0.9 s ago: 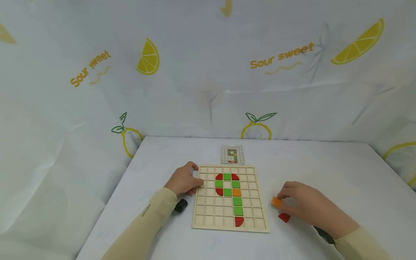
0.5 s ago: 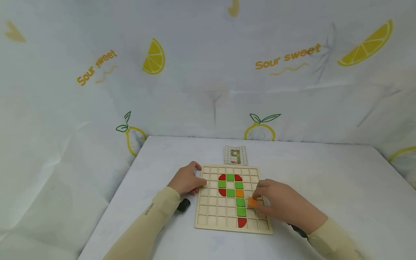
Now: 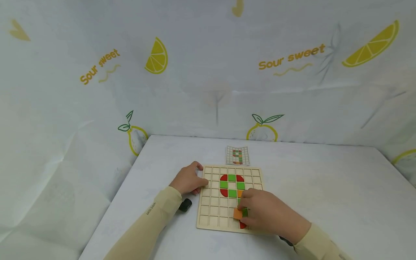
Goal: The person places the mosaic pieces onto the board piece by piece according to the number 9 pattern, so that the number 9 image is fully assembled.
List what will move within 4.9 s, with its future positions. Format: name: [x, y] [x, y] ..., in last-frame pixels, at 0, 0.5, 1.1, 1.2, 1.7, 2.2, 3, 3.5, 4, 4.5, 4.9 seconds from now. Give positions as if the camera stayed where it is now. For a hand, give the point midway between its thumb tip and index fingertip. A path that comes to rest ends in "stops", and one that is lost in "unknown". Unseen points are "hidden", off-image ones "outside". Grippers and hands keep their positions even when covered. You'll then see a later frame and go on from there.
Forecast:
orange square mosaic tile: [238, 214] [234, 220] stops
red quarter-circle mosaic tile: [291, 219] [291, 219] [291, 219] [291, 219] [291, 219] [291, 219] [291, 219] [291, 219] [282, 219] [278, 217] [269, 209]
right hand: [246, 219] [242, 224] [243, 226] [243, 226] [242, 226] [248, 220] [294, 227] [303, 230] [289, 227] [286, 224] [275, 217]

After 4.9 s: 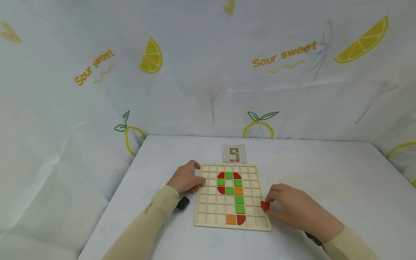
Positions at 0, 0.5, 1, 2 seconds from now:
red quarter-circle mosaic tile: [265, 206] [236, 204] [223, 213] [221, 217]
right hand: [272, 214] [245, 210] [232, 220] [228, 222]

